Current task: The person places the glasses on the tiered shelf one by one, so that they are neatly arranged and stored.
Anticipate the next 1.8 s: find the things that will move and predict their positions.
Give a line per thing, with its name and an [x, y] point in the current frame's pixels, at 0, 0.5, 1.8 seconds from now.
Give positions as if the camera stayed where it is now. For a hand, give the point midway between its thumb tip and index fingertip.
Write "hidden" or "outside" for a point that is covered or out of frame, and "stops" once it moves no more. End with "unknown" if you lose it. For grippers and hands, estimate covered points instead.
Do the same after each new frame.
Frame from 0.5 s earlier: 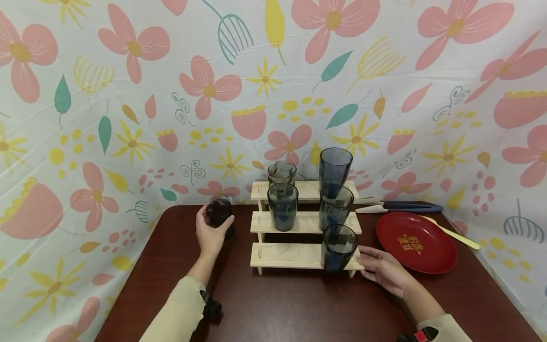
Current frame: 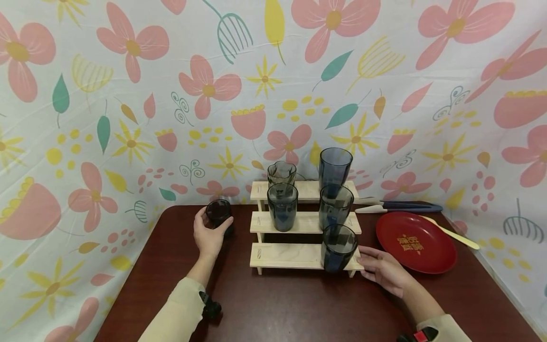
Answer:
small smoky gray glass: [220, 215] [222, 217] [271, 239]
left hand: [229, 212] [231, 213] [280, 234]

